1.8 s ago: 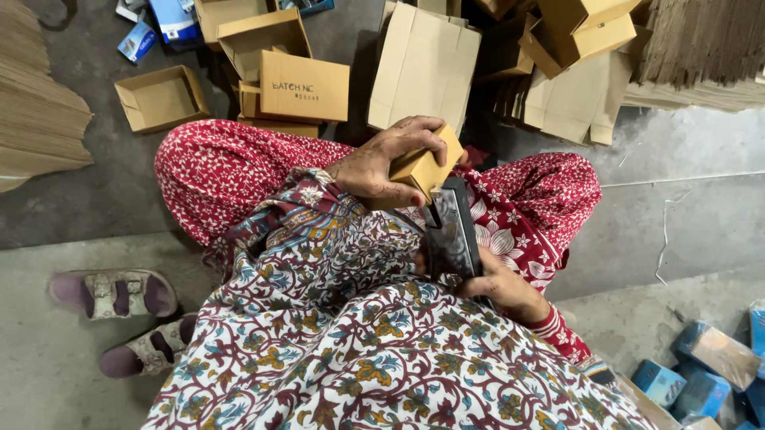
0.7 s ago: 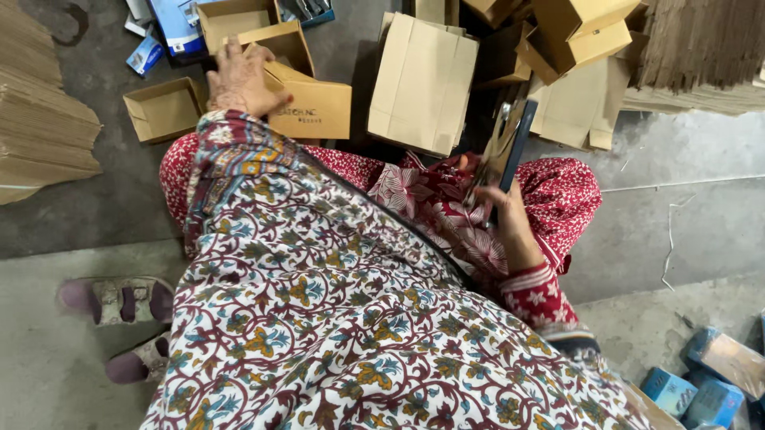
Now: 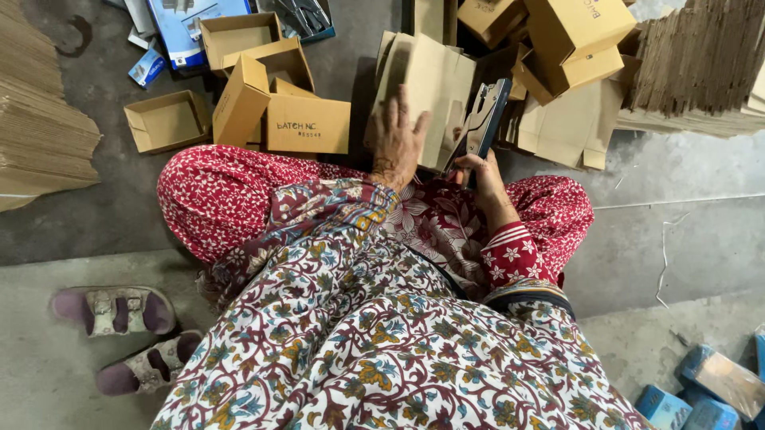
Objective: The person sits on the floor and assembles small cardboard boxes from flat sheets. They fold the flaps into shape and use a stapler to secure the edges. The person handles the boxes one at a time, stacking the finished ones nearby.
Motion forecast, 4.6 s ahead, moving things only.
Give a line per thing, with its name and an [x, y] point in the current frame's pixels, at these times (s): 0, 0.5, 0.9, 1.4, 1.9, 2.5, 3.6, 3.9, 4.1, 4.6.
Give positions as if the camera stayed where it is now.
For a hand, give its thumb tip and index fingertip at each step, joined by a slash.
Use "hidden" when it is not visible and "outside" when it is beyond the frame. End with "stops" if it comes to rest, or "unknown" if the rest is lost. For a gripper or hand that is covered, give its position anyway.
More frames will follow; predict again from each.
metal plier stapler: [480, 125] [481, 119] [464, 113] [437, 104] [437, 104] [437, 104] [478, 208] [478, 206] [472, 205] [461, 213]
small brown cardboard box: [430, 102] [417, 85] [447, 138] [441, 200] [435, 202] [424, 189] [408, 160] stops
left hand: [429, 119]/[437, 83] [375, 105]/[376, 95] [402, 157]/[409, 145] [409, 141]/[428, 133] [434, 149]/[452, 126] [392, 137]/[430, 135] [408, 209]/[432, 155] [417, 216]/[436, 160] [422, 217]/[439, 162] [425, 208]/[436, 161]
right hand: [460, 156]/[461, 142] [461, 151]/[488, 113] [518, 126]/[501, 110] [490, 157]/[491, 143] [450, 159]/[461, 151] [455, 122]/[467, 108] [499, 261]/[449, 214] [492, 259]/[448, 226] [484, 253]/[447, 223] [461, 268]/[434, 234]

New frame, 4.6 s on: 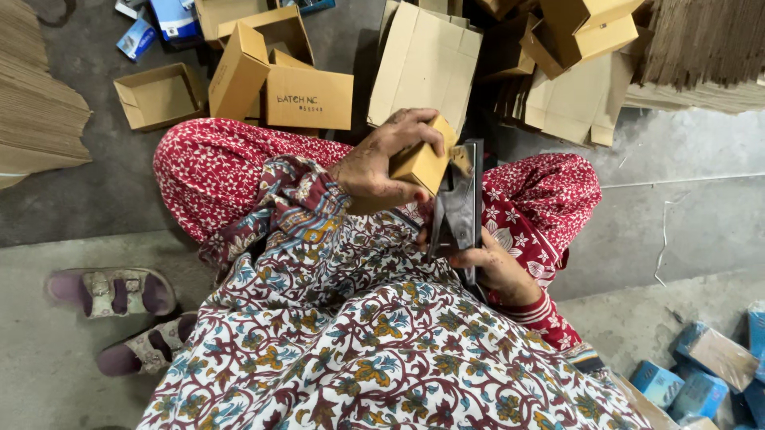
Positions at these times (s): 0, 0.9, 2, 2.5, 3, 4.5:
metal plier stapler: [461, 209] [459, 201] [440, 76] stops
small brown cardboard box: [412, 167] [412, 137] [441, 186] [432, 171] [429, 166] [405, 155]
left hand: [424, 204]/[436, 153] [422, 175]/[429, 112] [436, 155]/[460, 120] [406, 142]/[432, 127] [410, 134]/[430, 114] [362, 88]/[409, 94]
right hand: [459, 263]/[432, 227] [459, 247]/[442, 204] [479, 150]/[465, 143] [498, 165]/[477, 126] [464, 158]/[473, 122] [430, 118]/[462, 78]

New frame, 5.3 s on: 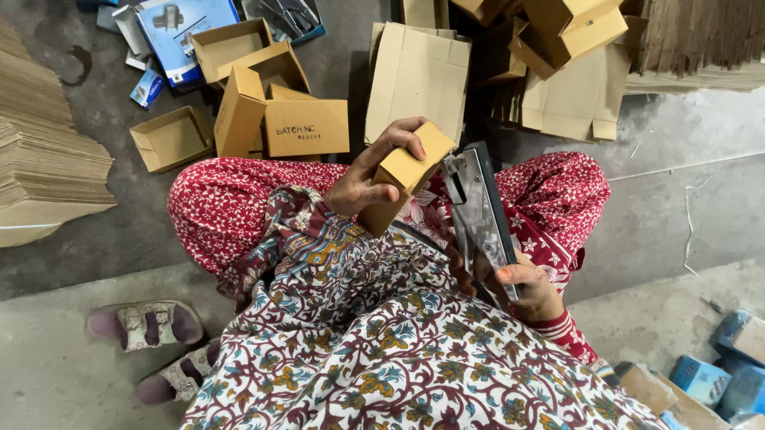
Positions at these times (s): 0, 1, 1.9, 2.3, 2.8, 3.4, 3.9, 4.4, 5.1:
metal plier stapler: [480, 215] [467, 216] [463, 245] [457, 242] [498, 148] [473, 88] [483, 95] [466, 92] [437, 87]
small brown cardboard box: [404, 174] [407, 187] [406, 195] [411, 193] [260, 83] [264, 99] stops
small brown cardboard box: [418, 84] [418, 84] [418, 84] [418, 84] [418, 84] [406, 69] [409, 83] [390, 142] [415, 190]
left hand: [393, 193]/[420, 152] [423, 214]/[442, 165] [426, 219]/[440, 192] [437, 218]/[454, 185] [317, 108]/[308, 62] [406, 101]/[399, 60] [413, 94]/[405, 92] [383, 136]/[386, 127] [400, 121]/[423, 128]
right hand: [503, 274]/[455, 229] [461, 267]/[442, 241] [479, 299]/[458, 268] [447, 294]/[441, 278] [475, 194]/[468, 166] [449, 122]/[452, 93] [459, 128]/[460, 100] [454, 105]/[465, 75] [471, 141]/[466, 125]

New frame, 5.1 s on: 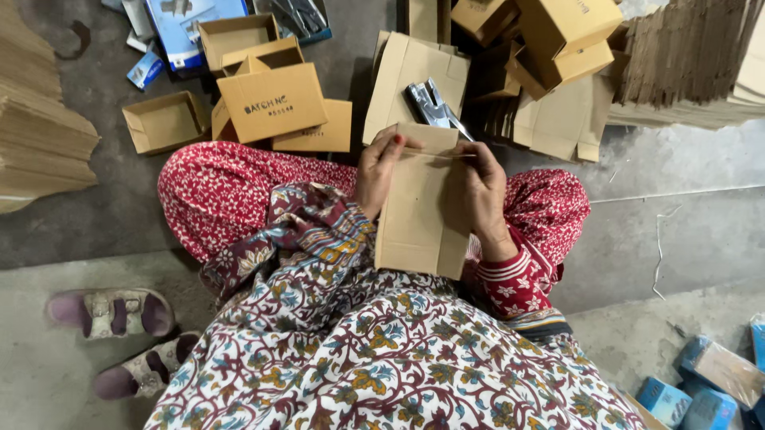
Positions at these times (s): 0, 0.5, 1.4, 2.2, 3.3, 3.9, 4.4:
metal plier stapler: [434, 107] [434, 107] [450, 150] [466, 222] [437, 243] [436, 175] [435, 115]
small brown cardboard box: [424, 203] [430, 211] [377, 167] [404, 183] [406, 190] [423, 105] [443, 198]
left hand: [395, 137]/[416, 147] [416, 153]/[436, 140] [357, 157]/[386, 125] [397, 228]/[421, 175] [418, 218]/[436, 177] [387, 167]/[346, 73] [430, 183]/[445, 140]
right hand: [461, 163]/[457, 147] [450, 154]/[455, 149] [460, 158]/[438, 160] [477, 271]/[443, 233] [425, 290]/[420, 273] [463, 119]/[446, 119] [474, 184]/[459, 176]

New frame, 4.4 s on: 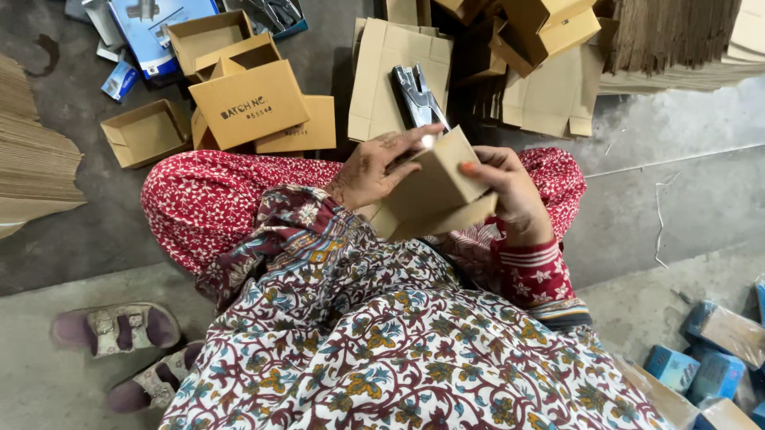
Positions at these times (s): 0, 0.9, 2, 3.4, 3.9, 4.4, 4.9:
metal plier stapler: [420, 100] [420, 100] [461, 175] [443, 215] [444, 165] [400, 83] [419, 109]
small brown cardboard box: [433, 189] [413, 198] [372, 165] [397, 170] [313, 48] [210, 86] [200, 92]
left hand: [423, 172]/[434, 126] [427, 172]/[429, 139] [362, 164]/[386, 131] [415, 191]/[425, 151] [375, 93]/[340, 20] [234, 73]/[215, 47] [229, 65]/[204, 37]
right hand: [467, 168]/[452, 161] [432, 167]/[441, 156] [500, 205]/[449, 214] [450, 270]/[432, 239] [442, 195]/[441, 154] [391, 114]/[410, 61] [681, 19]/outside

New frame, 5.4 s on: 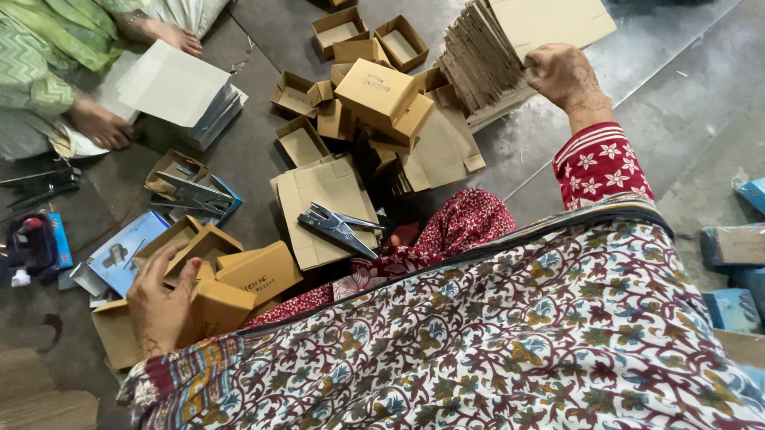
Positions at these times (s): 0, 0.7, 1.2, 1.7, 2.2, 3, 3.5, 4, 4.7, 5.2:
bunch of flat cardboard sheets: [552, 21] [550, 24] [548, 69] [414, 232] [472, 249] [469, 223] [429, 265] [414, 300] [429, 258] [378, 229]
left hand: [197, 259]/[180, 243] [322, 260]/[319, 246] [375, 258]/[382, 244] [384, 257]/[384, 234] [434, 268]/[426, 250] [451, 273]/[441, 241] [403, 253]/[392, 231] [394, 257]/[390, 240] [352, 253]/[350, 218] [354, 252]/[345, 242]
right hand: [519, 69]/[525, 66] [529, 78]/[524, 53] [566, 118]/[563, 105] [503, 254]/[501, 208] [512, 253]/[521, 223] [481, 222]/[486, 192] [474, 249]/[474, 215] [475, 270]/[465, 268] [481, 206]/[474, 189] [459, 254]/[450, 235]

